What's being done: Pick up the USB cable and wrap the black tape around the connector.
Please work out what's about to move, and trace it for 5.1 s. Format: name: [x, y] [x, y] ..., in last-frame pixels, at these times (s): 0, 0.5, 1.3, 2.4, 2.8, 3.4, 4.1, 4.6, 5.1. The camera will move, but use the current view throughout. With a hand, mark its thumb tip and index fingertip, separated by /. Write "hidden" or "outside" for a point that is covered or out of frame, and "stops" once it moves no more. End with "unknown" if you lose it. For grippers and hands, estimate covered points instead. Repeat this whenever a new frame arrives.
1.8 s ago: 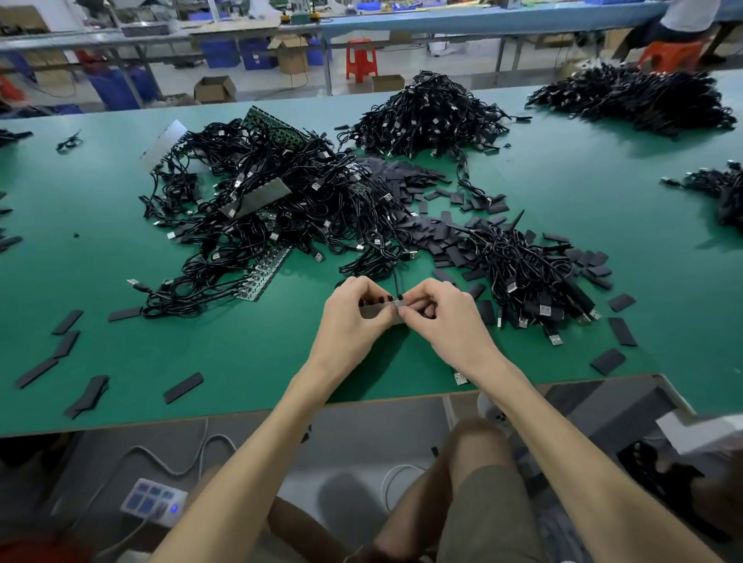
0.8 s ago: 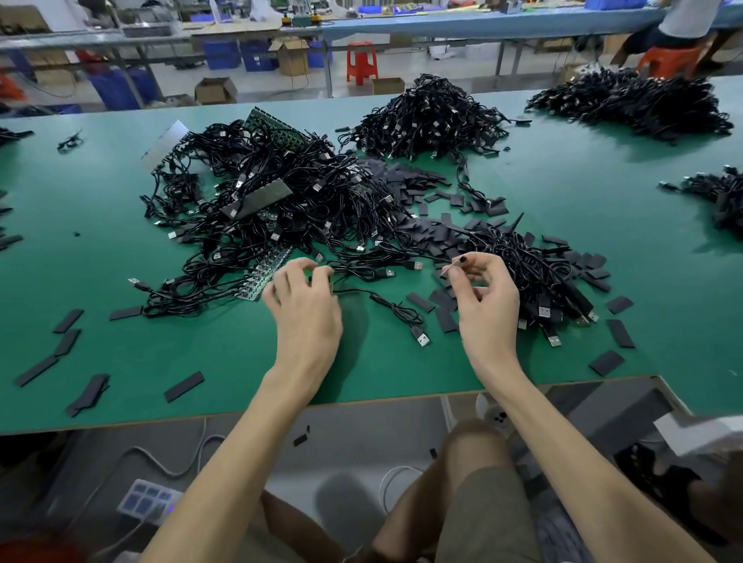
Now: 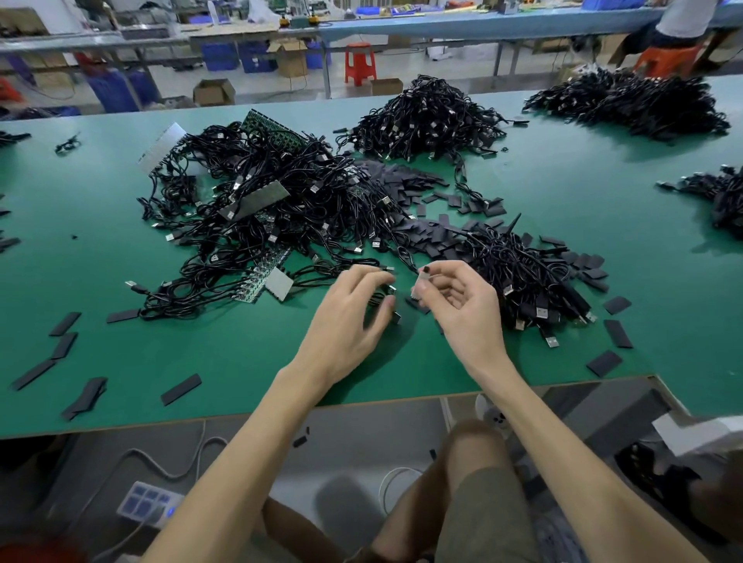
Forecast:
black USB cable with small circuit board end: [404, 255] [400, 261] [396, 276] [388, 298] [385, 300] [382, 304] stops
flat black tape sleeve: hidden hidden [421, 304] [411, 289] [413, 293] [412, 294] [411, 298] [410, 300] [404, 302]
left hand: [390, 297]/[392, 279] [416, 319]/[417, 267] [371, 282]/[381, 285] [376, 286]/[381, 291] [373, 293]/[383, 289] [370, 291]/[381, 289] [364, 298]/[381, 290] [366, 300]/[385, 295] [366, 300]/[386, 296]
right hand: [419, 285]/[422, 274] [420, 288]/[421, 279] [413, 308]/[414, 290] [419, 292]/[408, 281] [408, 303]/[404, 284] [406, 300]/[404, 285] [412, 303]/[402, 290] stops

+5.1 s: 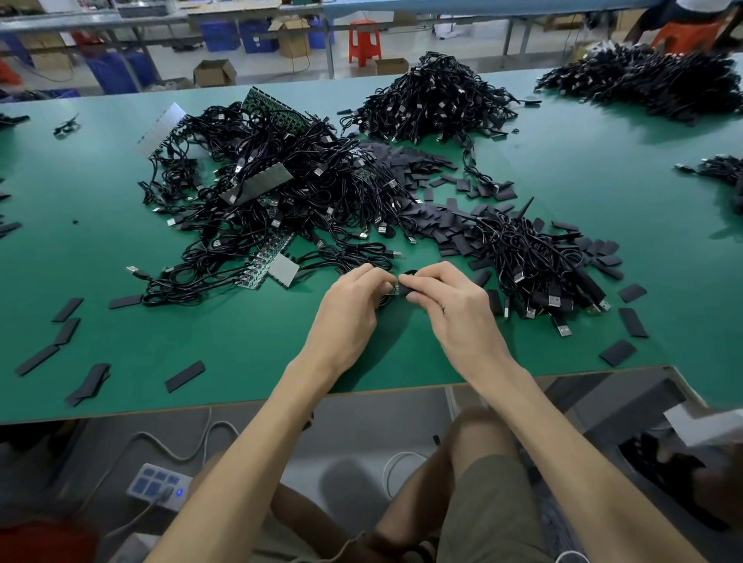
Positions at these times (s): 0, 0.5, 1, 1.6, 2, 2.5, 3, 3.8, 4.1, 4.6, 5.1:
black USB cable with small circuit board end: [388, 294] [384, 296] [385, 296] [380, 300] [382, 299] [380, 299] [382, 301] [371, 297] [371, 294] [372, 295] [410, 280]
flat black tape sleeve: [412, 289] [407, 290] [415, 288] [420, 285] [419, 285] [419, 286] [415, 288] [418, 280] [421, 281] [421, 283] [441, 267]
left hand: [373, 286]/[393, 283] [363, 286]/[384, 284] [391, 279]/[400, 282] [390, 280]/[393, 275] [386, 280]/[390, 278] [396, 282]/[399, 277] [385, 289]/[397, 283] [391, 285]/[393, 281] [394, 289]/[394, 286] [394, 291]/[396, 286] [405, 298]/[411, 284]
right hand: [421, 292]/[411, 272] [414, 297]/[404, 275] [412, 290]/[406, 269] [415, 290]/[405, 279] [411, 292]/[404, 286] [410, 292]/[404, 285] [410, 294]/[403, 288] [409, 291]/[410, 271] [412, 290]/[414, 275] [411, 293]/[413, 278] [452, 260]/[436, 259]

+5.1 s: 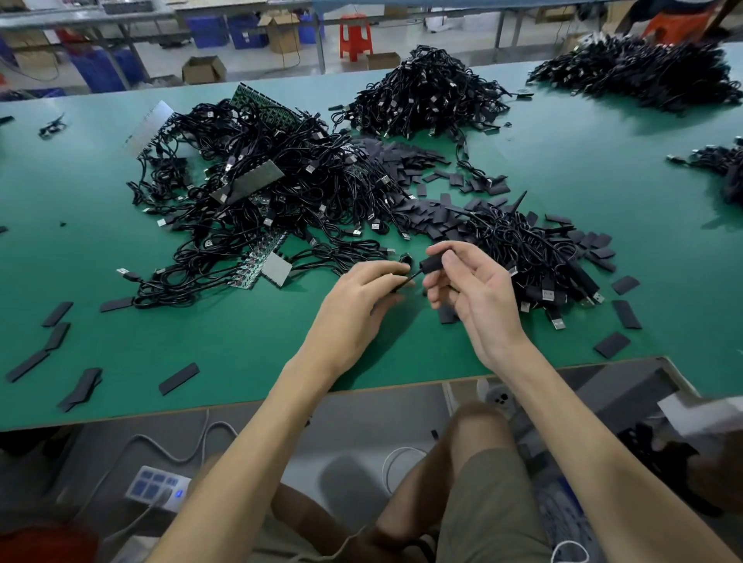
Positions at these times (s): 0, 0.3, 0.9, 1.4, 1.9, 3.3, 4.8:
black USB cable with small circuit board end: [404, 276] [391, 267] [500, 242] hidden hidden hidden hidden
small silver circuit panel with attached cables: [276, 269] [276, 269] [276, 269] [272, 267] [296, 299] [386, 308] [390, 309]
flat black tape sleeve: [434, 262] [387, 229] hidden hidden hidden hidden hidden
left hand: [399, 294]/[405, 280] [394, 237]/[396, 244] [508, 212]/[504, 210] [323, 273]/[357, 269] [386, 300]/[388, 293] [388, 309]/[388, 286] [389, 290]/[382, 301]
right hand: [445, 255]/[429, 255] [423, 266]/[421, 255] [407, 289]/[408, 289] [416, 285]/[418, 260] [407, 277]/[401, 279] [394, 304]/[393, 286] [409, 286]/[406, 287]

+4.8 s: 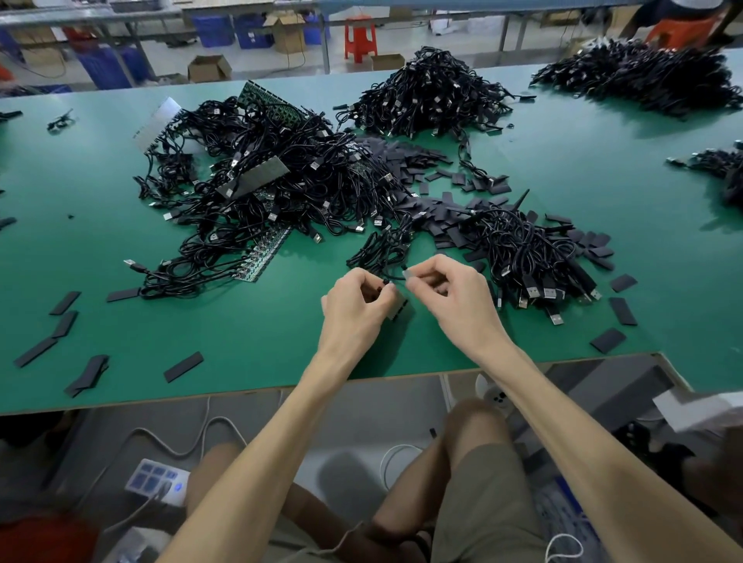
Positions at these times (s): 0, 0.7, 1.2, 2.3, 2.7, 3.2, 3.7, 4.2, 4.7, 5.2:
small silver circuit panel with attached cables: [392, 302] [351, 296] [357, 310] [369, 317] [382, 315] [388, 325] [344, 299] [300, 274] stops
black USB cable with small circuit board end: [388, 253] [396, 274] [385, 271] [386, 260] [396, 266] [383, 250] [412, 239] [390, 260] [399, 275] [396, 276]
left hand: [392, 285]/[384, 295] [372, 299]/[361, 280] [363, 267]/[362, 257] [355, 248]/[372, 240] [402, 259]/[406, 237] [385, 307]/[382, 277] [361, 279]/[360, 260] [373, 258]/[364, 258] [396, 276]/[397, 271] [392, 280]/[389, 281]
right hand: [411, 281]/[409, 282] [439, 254]/[436, 255] [407, 278]/[404, 270] [421, 270]/[420, 257] [406, 285]/[407, 240] [444, 254]/[435, 250] [460, 241]/[448, 233] [406, 279]/[413, 278] [413, 274]/[410, 271] [410, 271]/[415, 257]

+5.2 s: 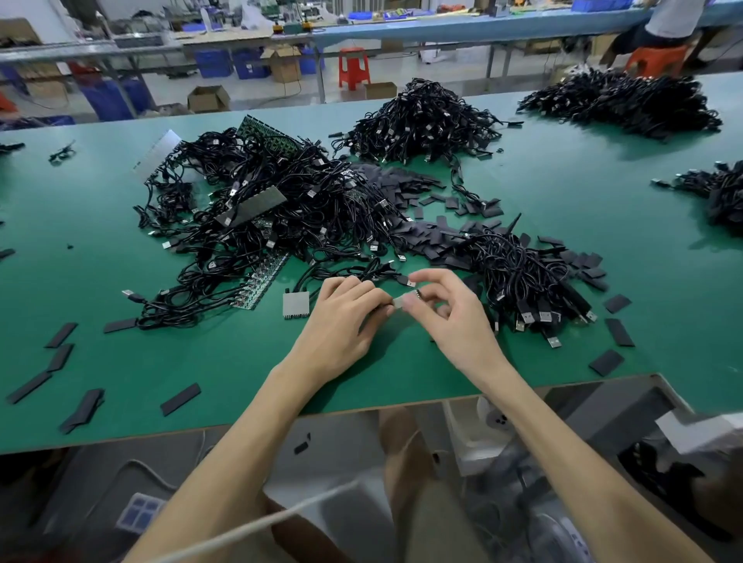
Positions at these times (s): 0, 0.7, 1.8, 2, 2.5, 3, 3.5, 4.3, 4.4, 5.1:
flat black tape sleeve: hidden hidden [434, 311] [432, 312] [424, 316] [430, 306] [412, 308] [416, 303] stops
left hand: [389, 306]/[386, 307] [390, 310]/[386, 308] [387, 300]/[388, 292] [379, 303]/[391, 293] [389, 305]/[389, 302] [384, 302]/[373, 314] [375, 304]/[368, 322] [381, 300]/[364, 325] [381, 297]/[361, 326] [378, 294]/[351, 330]
right hand: [406, 297]/[411, 283] [430, 306]/[427, 281] [411, 308]/[410, 297] [408, 311]/[406, 297] [410, 317]/[396, 293] [410, 307]/[414, 305] [406, 315]/[401, 303] [411, 308]/[406, 296] stops

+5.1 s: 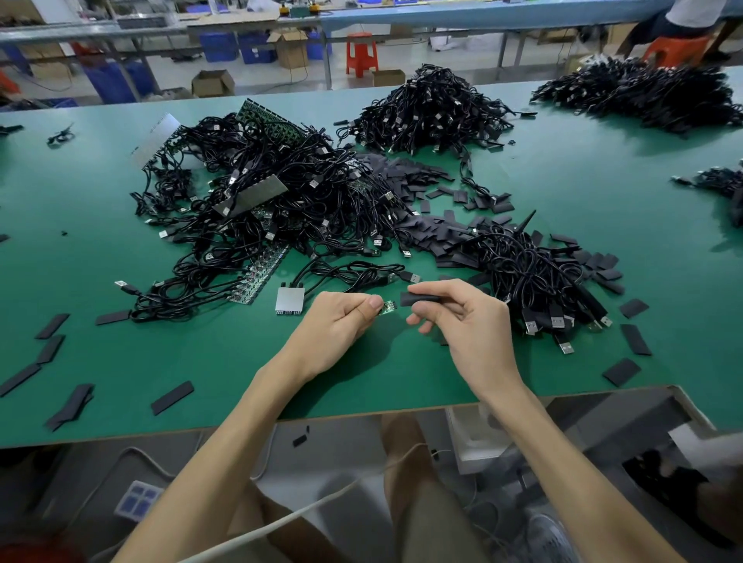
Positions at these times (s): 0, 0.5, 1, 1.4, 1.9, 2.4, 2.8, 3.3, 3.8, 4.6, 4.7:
black USB cable with small circuit board end: [387, 306] [386, 308] [386, 308] [383, 313] [384, 313] [368, 315] [384, 310] [391, 310] [383, 309] stops
flat black tape sleeve: [420, 298] [415, 306] [414, 305] [410, 310] [411, 313] [412, 315] [417, 312] [419, 310] [416, 314] [408, 312] [407, 314]
left hand: [381, 291]/[351, 328] [380, 291]/[351, 328] [381, 294]/[353, 330] [379, 294]/[351, 330] [383, 295]/[353, 328] [393, 307]/[383, 323] [383, 311]/[393, 304] [385, 310]/[393, 303] [387, 310]/[392, 304] [374, 313]/[385, 312] [371, 312]/[385, 314]
right hand: [418, 306]/[412, 290] [414, 310]/[406, 298] [408, 313]/[406, 297] [405, 320]/[399, 304] [396, 323]/[397, 305] [394, 323]/[394, 307] [403, 319]/[402, 309] [405, 314]/[400, 310] [400, 318]/[398, 311] [398, 322]/[399, 309] [397, 324]/[398, 310]

